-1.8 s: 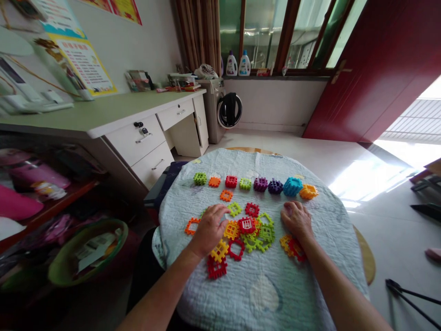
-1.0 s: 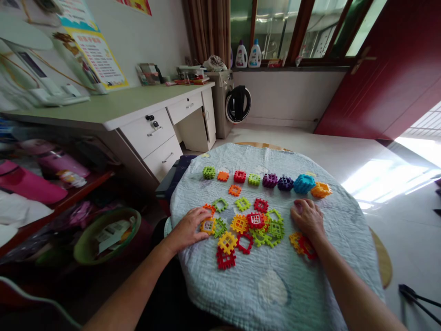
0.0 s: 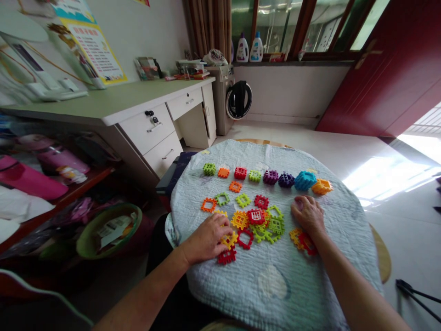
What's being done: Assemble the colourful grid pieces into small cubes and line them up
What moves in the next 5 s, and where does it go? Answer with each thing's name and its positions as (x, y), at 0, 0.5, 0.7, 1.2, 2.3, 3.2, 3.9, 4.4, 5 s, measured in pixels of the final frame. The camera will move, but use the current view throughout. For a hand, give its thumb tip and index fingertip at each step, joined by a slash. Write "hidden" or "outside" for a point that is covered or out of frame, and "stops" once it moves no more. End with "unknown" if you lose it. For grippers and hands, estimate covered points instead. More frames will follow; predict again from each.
yellow tile with white window: (221, 215) (222, 217) (226, 228) (231, 236) (245, 235) (333, 185) (326, 183) stops
yellow grid tile: (229, 239) (229, 239) (229, 239) (229, 239) (243, 239) (332, 186) (326, 185) hidden hidden
left hand: (226, 245)/(233, 236) (218, 224)/(230, 210) (220, 235)/(239, 220) (221, 244)/(243, 228) (208, 196)/(209, 189) (211, 197)/(211, 193) stops
right hand: (294, 204)/(295, 200) (294, 205)/(295, 200) (295, 205)/(295, 200) (295, 205)/(295, 200) (242, 244)/(246, 232) (326, 191)/(329, 181) (326, 190)/(322, 178) (327, 209)/(328, 202) (306, 243)/(303, 229)

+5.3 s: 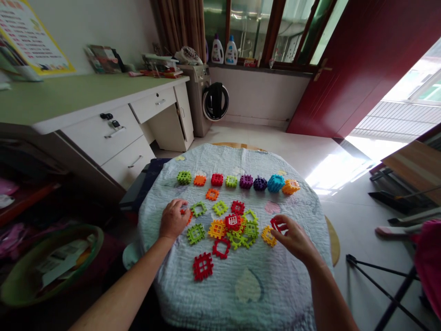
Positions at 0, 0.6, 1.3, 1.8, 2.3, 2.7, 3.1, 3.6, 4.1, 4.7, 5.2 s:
red frame tile: (279, 225) (266, 215) (246, 215) (233, 220) (229, 194) (217, 177) (216, 177) hidden hidden hidden hidden
red tile with white window: (233, 222) (233, 222) (233, 222) (231, 222) (229, 195) (217, 178) stops
right hand: (274, 230)/(273, 222) (273, 222)/(266, 208) (247, 223)/(241, 212) (234, 231)/(230, 217) (228, 202)/(226, 191) (219, 184)/(218, 173) (217, 183)/(216, 173) (223, 215)/(220, 205) (239, 241)/(235, 225) (230, 235)/(224, 227) (216, 226)/(215, 227)

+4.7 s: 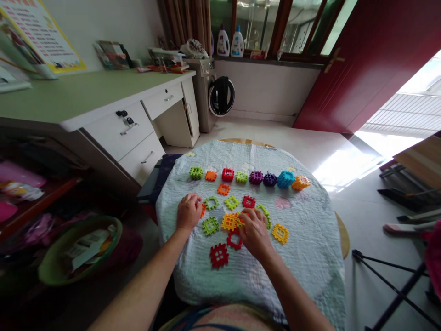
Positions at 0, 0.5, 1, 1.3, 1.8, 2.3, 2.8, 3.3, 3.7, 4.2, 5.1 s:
yellow frame tile: (230, 222) (229, 220) (271, 205) (274, 209) (274, 209) (274, 209) (274, 209) (274, 209) (274, 209) (300, 189) (303, 180)
yellow frame tile: (280, 234) (280, 234) (280, 234) (280, 234) (281, 230) (286, 224) (284, 214) (275, 207) (275, 207) (301, 186) (303, 178)
right hand: (243, 227)/(237, 220) (230, 219)/(228, 220) (275, 202)/(275, 201) (279, 208)/(280, 204) (279, 237)/(279, 225) (286, 220)/(287, 215) (280, 218)/(282, 209) (272, 212)/(273, 204) (272, 213)/(277, 202) (297, 196)/(300, 185) (305, 186)/(301, 173)

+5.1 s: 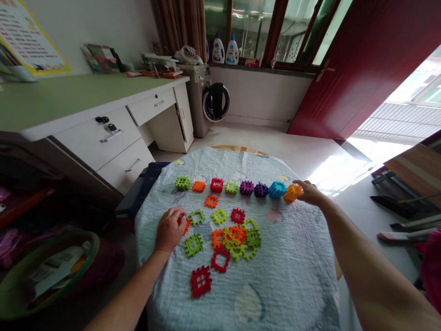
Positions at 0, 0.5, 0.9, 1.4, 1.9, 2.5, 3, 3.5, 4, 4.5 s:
green grid tile: (253, 238) (253, 238) (253, 238) (255, 237) (265, 231) (264, 229) (237, 223) (252, 218) (266, 221) (266, 221)
left hand: (183, 217)/(185, 216) (184, 216)/(186, 216) (185, 215)/(186, 215) (184, 216)/(186, 216) (180, 217)/(185, 216) (182, 217)/(186, 216) (182, 217)/(185, 216) (189, 234)/(190, 230) (194, 258)/(200, 249) (187, 253)/(201, 247)
right hand: (298, 197)/(293, 183) (282, 222)/(280, 214) (275, 229)/(272, 220) (252, 242)/(250, 229) (261, 233)/(263, 228) (266, 229)/(268, 220) (236, 226)/(235, 220) (255, 217)/(256, 213) (275, 222)/(275, 219) (276, 225)/(274, 222)

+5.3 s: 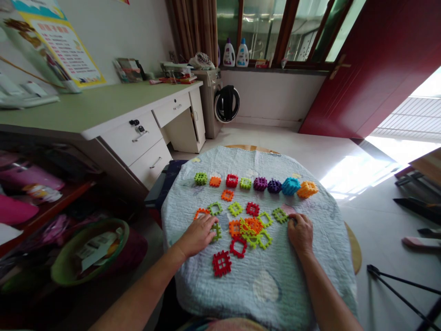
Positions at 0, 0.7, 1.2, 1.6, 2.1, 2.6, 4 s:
green grid tile: (215, 231) (215, 210) (217, 207) (204, 185) (201, 174) stops
green frame tile: (215, 209) (216, 211) (218, 209) (205, 187) (202, 176) (202, 177) hidden
left hand: (214, 233)/(219, 224) (217, 218)/(215, 207) (217, 214)/(215, 206) (205, 193)/(206, 183) (198, 179)/(202, 171) (197, 180)/(203, 172) (198, 208)/(200, 205)

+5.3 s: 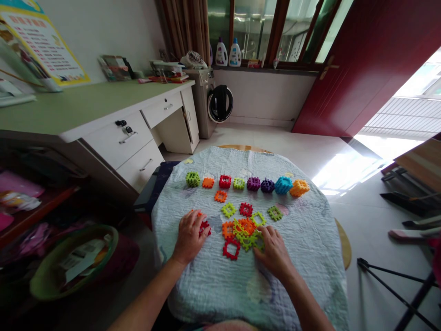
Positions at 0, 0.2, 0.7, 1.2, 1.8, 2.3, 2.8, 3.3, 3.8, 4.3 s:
lime frame tile: (260, 241) (266, 242) (258, 219) (261, 222) (265, 225) (271, 223) (272, 224) stops
lime frame tile: (258, 220) (258, 220) (258, 220) (261, 222) (264, 226) (271, 224) (272, 225) (274, 226) stops
right hand: (259, 247)/(256, 233) (268, 246)/(262, 233) (254, 223)/(259, 215) (259, 226)/(262, 214) (262, 228)/(265, 216) (266, 226)/(269, 217) (271, 228)/(272, 213) (270, 229)/(277, 218) stops

